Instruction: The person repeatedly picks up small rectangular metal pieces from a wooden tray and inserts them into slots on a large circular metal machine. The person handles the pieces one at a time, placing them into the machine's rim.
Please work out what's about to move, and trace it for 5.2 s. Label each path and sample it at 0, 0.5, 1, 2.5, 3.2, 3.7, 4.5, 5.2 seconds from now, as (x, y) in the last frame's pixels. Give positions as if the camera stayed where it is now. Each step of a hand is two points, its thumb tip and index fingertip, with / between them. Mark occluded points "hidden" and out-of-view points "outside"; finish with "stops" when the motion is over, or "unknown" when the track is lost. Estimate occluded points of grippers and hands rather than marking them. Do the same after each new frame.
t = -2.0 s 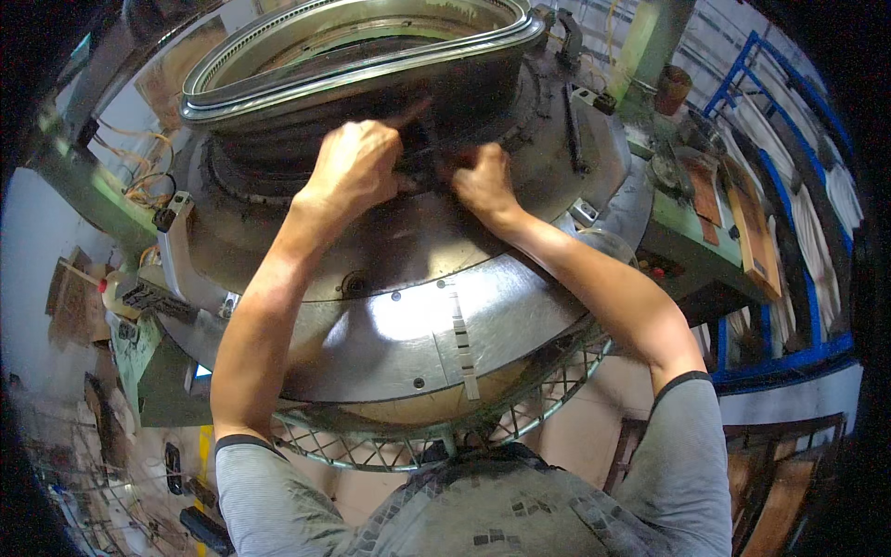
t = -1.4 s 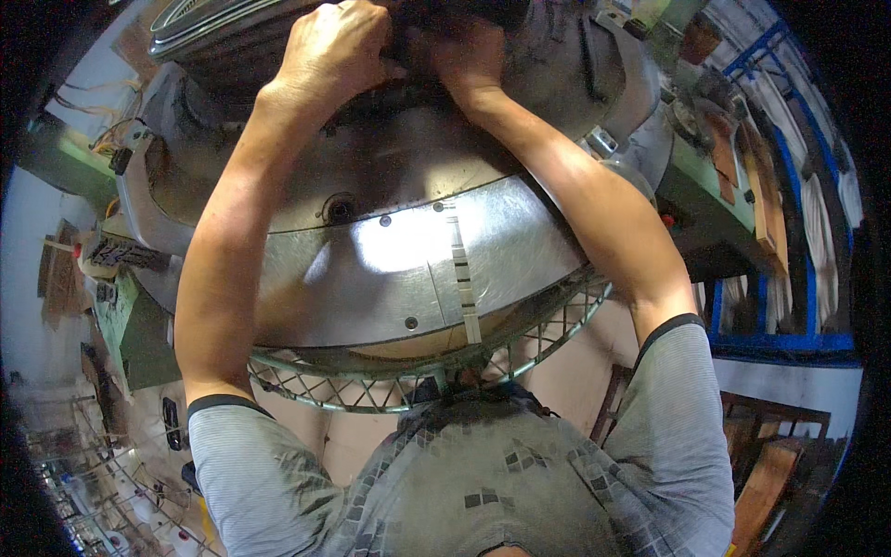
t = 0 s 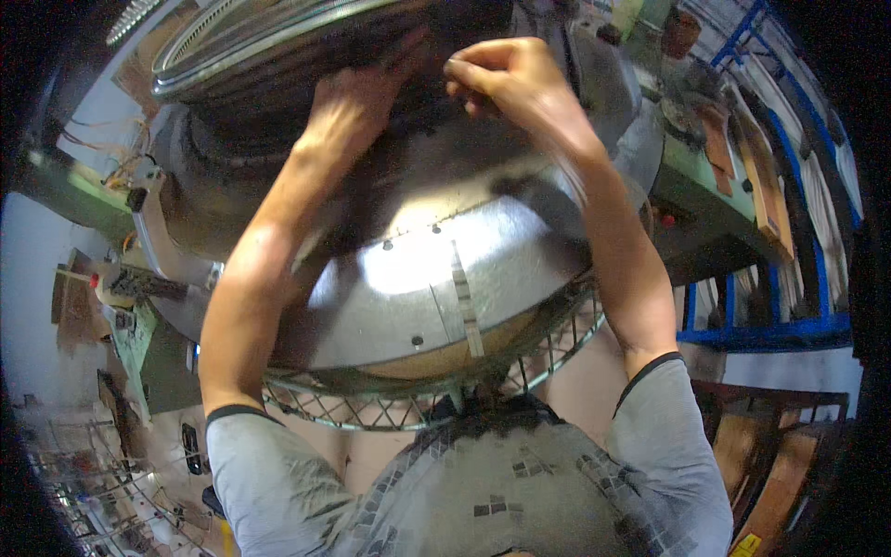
bundle of flat metal needles: (465, 297) (465, 297) (475, 302) (566, 378) (506, 371) (543, 381) (560, 390) (500, 267)
small black-handled tool: hidden (392, 236) (416, 289) (535, 377) (480, 357) (522, 369) (538, 372) (451, 267)
left hand: (376, 89)/(416, 53) (409, 247)/(404, 233) (454, 293)/(443, 248) (565, 396)/(558, 376) (514, 378)/(503, 348) (550, 391)/(545, 364) (561, 401)/(559, 375) (509, 288)/(487, 247)
right hand: (453, 72)/(448, 75) (454, 347)/(475, 311) (463, 370)/(484, 367) (548, 372)/(547, 366) (491, 352)/(483, 342) (534, 353)/(526, 347) (550, 357)/(540, 350) (531, 293)/(511, 260)

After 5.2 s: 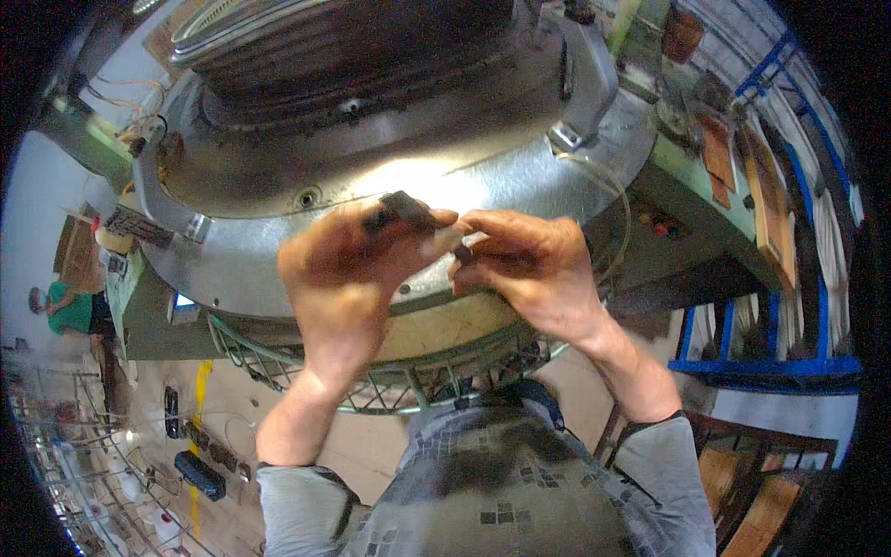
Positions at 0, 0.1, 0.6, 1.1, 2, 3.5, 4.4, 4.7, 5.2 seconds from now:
bundle of flat metal needles: (429, 227) (417, 153) (394, 65) (413, 40) (414, 38) (414, 33) stops
small black-handled tool: (376, 220) (372, 136) (371, 74) (371, 37) hidden hidden hidden hidden hidden
left hand: (436, 249)/(414, 205) (432, 165)/(418, 136) (386, 58)/(388, 64) (383, 50)/(379, 36) (364, 80)/(389, 64) (373, 75)/(391, 69) (377, 75)/(390, 71) (370, 78)/(391, 71) (378, 74)/(388, 71)
right hand: (470, 265)/(449, 226) (467, 198)/(435, 179) (399, 79)/(401, 81) (420, 62)/(417, 62) (417, 58)/(418, 57) (424, 56)/(422, 54) (427, 57)/(424, 52) (419, 53)/(425, 49) (428, 56)/(427, 53)

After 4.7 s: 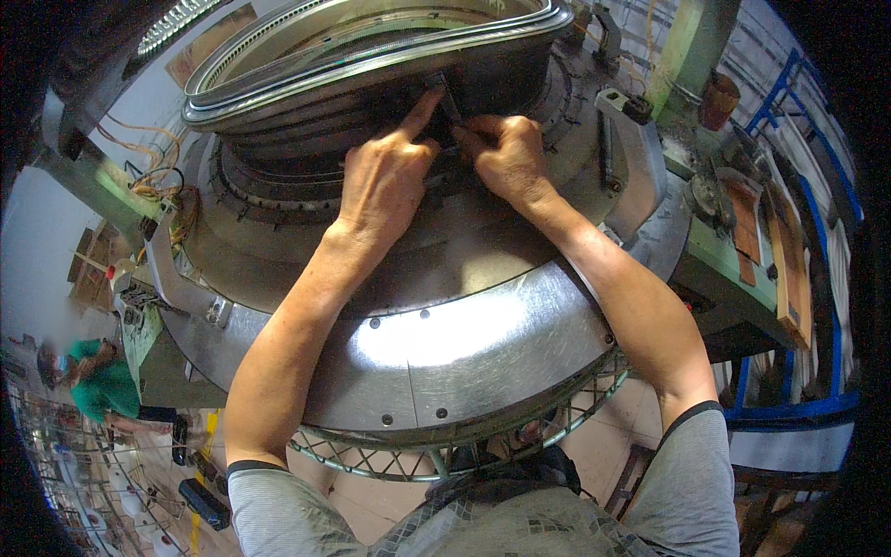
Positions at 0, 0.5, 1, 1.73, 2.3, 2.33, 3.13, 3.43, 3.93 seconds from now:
bundle of flat metal needles: (451, 107) (451, 106) (452, 106) (442, 130) (450, 123) (448, 123) hidden hidden hidden
small black-handled tool: hidden hidden hidden hidden hidden hidden (411, 144) (389, 121) (371, 111)
left hand: (401, 161)/(424, 153) (411, 158)/(421, 155) (403, 161)/(423, 150) (377, 156)/(392, 152) (391, 143)/(392, 147) (389, 140)/(392, 142) (395, 152)/(404, 138) (398, 135)/(399, 114) (400, 132)/(395, 126)
right hand: (454, 132)/(459, 125) (463, 136)/(461, 131) (457, 132)/(462, 127) (455, 167)/(461, 161) (458, 153)/(463, 151) (454, 147)/(459, 145) (435, 103)/(451, 106) (441, 87)/(429, 88) (442, 125)/(441, 122)

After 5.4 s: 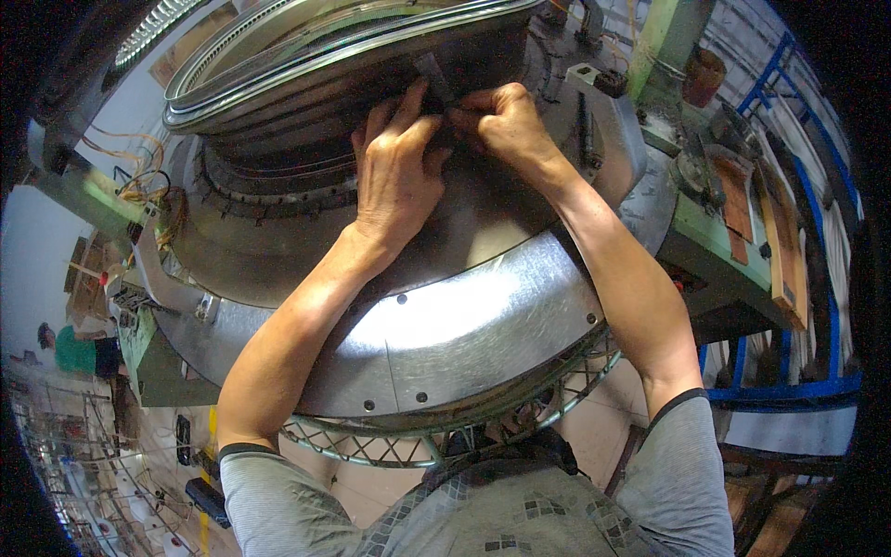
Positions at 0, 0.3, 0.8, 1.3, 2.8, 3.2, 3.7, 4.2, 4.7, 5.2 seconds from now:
right hand: (455, 112)/(451, 117) (456, 112)/(450, 114) (453, 110)/(450, 112) (468, 118)/(454, 111) (469, 115)/(456, 108) (468, 114)/(456, 106) (467, 109)/(457, 105) (471, 114)/(461, 107) (466, 110)/(458, 102) (465, 108)/(458, 99)

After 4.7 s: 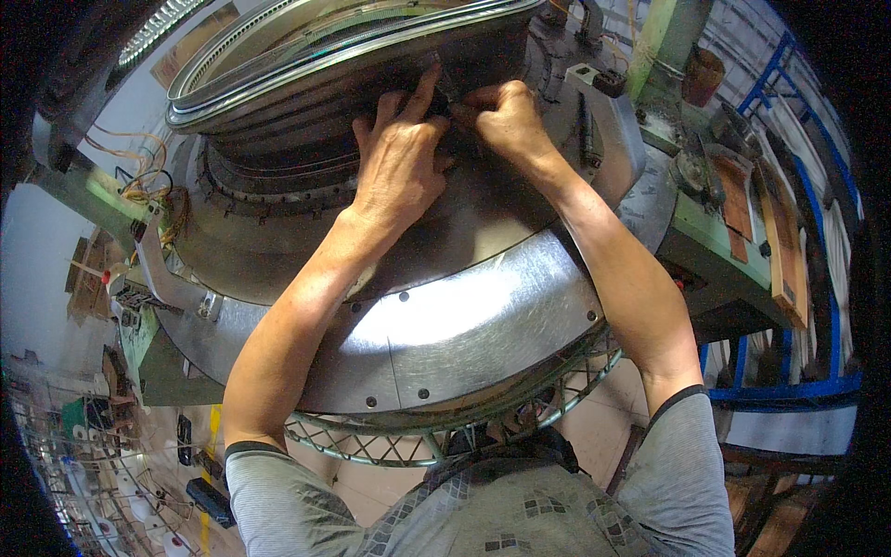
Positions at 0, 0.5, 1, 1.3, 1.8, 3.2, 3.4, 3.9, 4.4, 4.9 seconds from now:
right hand: (467, 110)/(459, 102) (466, 108)/(459, 100) (471, 110)/(462, 102) (472, 112)/(469, 108) (449, 114)/(456, 108) (460, 129)/(465, 126) (433, 102)/(444, 101) (437, 93)/(445, 94) (435, 69)/(429, 71) (441, 71)/(426, 68)

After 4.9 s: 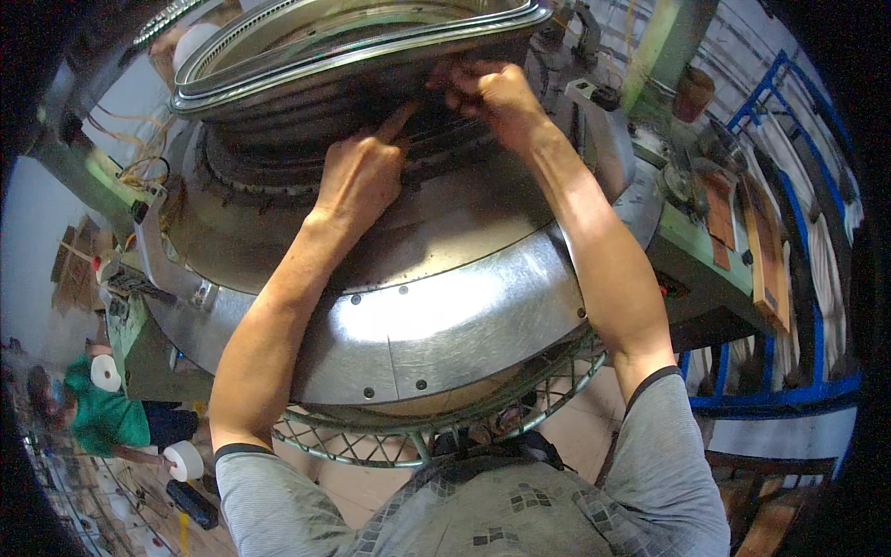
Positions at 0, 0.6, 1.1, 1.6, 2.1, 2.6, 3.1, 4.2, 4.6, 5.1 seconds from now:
small black-handled tool: hidden hidden hidden hidden hidden hidden hidden hidden (495, 429) (422, 409)
bundle of flat metal needles: hidden hidden hidden hidden (754, 199) (744, 194) (738, 196) (708, 341) (516, 441) (443, 431)
left hand: (384, 158)/(404, 122) (378, 135)/(401, 120) (331, 189)/(342, 145) (621, 283)/(634, 254) (621, 357)/(626, 337) (637, 356)/(642, 340) (624, 372)/(627, 354) (709, 348)/(700, 329) (520, 441)/(516, 424) (444, 430)/(441, 407)
right hand: (447, 77)/(432, 74) (486, 190)/(482, 183) (783, 277)/(777, 272) (768, 241)/(766, 235) (755, 221)/(753, 217) (745, 204)/(743, 201) (747, 211)/(744, 204) (715, 362)/(722, 348) (521, 425)/(517, 412) (433, 407)/(428, 393)

